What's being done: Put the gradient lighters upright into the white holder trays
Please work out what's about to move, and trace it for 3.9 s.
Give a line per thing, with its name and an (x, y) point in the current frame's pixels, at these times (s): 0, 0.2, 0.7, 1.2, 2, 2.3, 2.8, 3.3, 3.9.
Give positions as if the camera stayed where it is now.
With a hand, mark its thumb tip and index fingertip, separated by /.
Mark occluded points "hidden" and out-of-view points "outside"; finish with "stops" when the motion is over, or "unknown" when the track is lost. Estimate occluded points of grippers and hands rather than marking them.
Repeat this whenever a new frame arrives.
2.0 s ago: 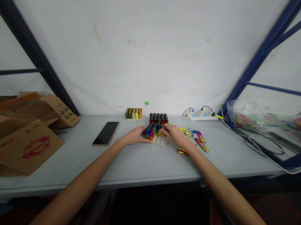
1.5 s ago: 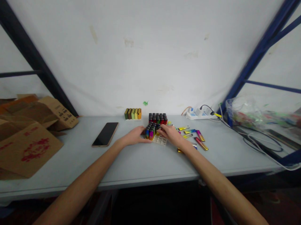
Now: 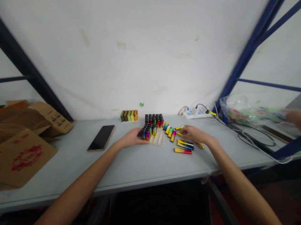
yellow-green gradient lighter: (180, 134) (180, 126) (162, 127) (161, 127) (164, 127) (162, 126) (163, 127) (163, 124) (155, 134)
right hand: (181, 135)/(181, 135) (181, 127)/(180, 129) (158, 124)/(164, 128) (158, 123)/(162, 130) (159, 124)/(166, 131) (158, 125)/(161, 130) (160, 126)/(166, 131) (160, 124)/(161, 126) (154, 131)/(159, 135)

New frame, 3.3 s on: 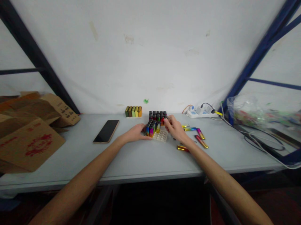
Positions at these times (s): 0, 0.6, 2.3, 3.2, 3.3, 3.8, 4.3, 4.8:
yellow-green gradient lighter: (167, 121) (158, 131) stops
blue-gold gradient lighter: (191, 129) (191, 129) (188, 121) (173, 119) (173, 121) (173, 121) (172, 121) (164, 129)
right hand: (164, 121)/(165, 123) (158, 128)/(162, 131) (187, 122)/(186, 122) (167, 116)/(169, 123) (166, 117)/(170, 125) (167, 118)/(171, 125) (168, 120)/(170, 125) (161, 124)/(163, 128)

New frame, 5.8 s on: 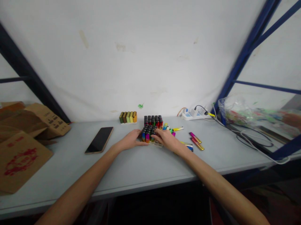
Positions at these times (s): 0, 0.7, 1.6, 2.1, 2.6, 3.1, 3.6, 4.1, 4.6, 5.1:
blue-gold gradient lighter: (165, 127) (165, 127) (170, 126) (168, 123) (170, 121) (173, 125) (171, 126) (166, 127) (159, 134) (153, 135)
right hand: (151, 136)/(155, 138) (175, 126)/(176, 126) (168, 132)/(166, 122) (166, 126)/(166, 122) (167, 122)/(168, 125) (172, 117)/(174, 128) (169, 120)/(172, 129) (166, 120)/(162, 129) (156, 131)/(163, 135) (149, 139)/(157, 139)

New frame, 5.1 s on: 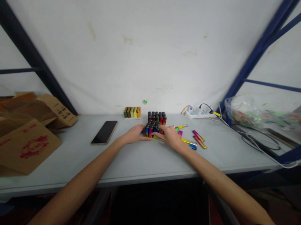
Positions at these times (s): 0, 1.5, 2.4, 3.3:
yellow gradient lighter with silver cap: (182, 126) (169, 124) (172, 124) (168, 122)
right hand: (152, 134)/(159, 135) (169, 121)/(167, 122) (166, 121)/(174, 129) (165, 122)/(166, 127)

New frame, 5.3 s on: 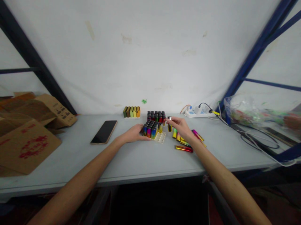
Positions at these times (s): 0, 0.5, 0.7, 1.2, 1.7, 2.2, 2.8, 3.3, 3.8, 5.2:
yellow gradient lighter with silver cap: (170, 124) (169, 124) (169, 125) (169, 121) (162, 128) stops
magenta-gold gradient lighter: (198, 135) (198, 135) (198, 135) (198, 135) (198, 135) (198, 135) (198, 135) (197, 133) (178, 114) (167, 123)
right hand: (167, 120)/(167, 124) (163, 121)/(171, 130) (165, 122)/(171, 130) (166, 120)/(168, 125) (160, 127)/(165, 132) (159, 129)/(163, 131) (158, 129)/(162, 131) (194, 132)/(197, 132) (175, 116)/(176, 117) (165, 123)/(166, 126)

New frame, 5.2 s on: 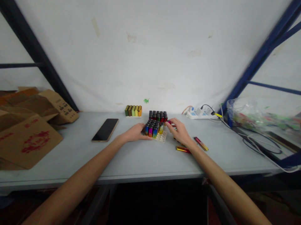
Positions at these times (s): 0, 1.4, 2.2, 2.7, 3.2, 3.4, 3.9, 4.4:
magenta-gold gradient lighter: (169, 124) (161, 130) (161, 130) (161, 130) (161, 130) (161, 130) hidden hidden
red-gold gradient lighter: (201, 143) (201, 143) (191, 123) (184, 122) (182, 122) (175, 122) (164, 130) (161, 131)
right hand: (167, 123)/(168, 127) (190, 129)/(191, 130) (186, 121)/(185, 127) (178, 120)/(181, 127) (175, 118)/(180, 127) (170, 121)/(170, 126) (160, 128)/(163, 131) (158, 134)/(161, 134)

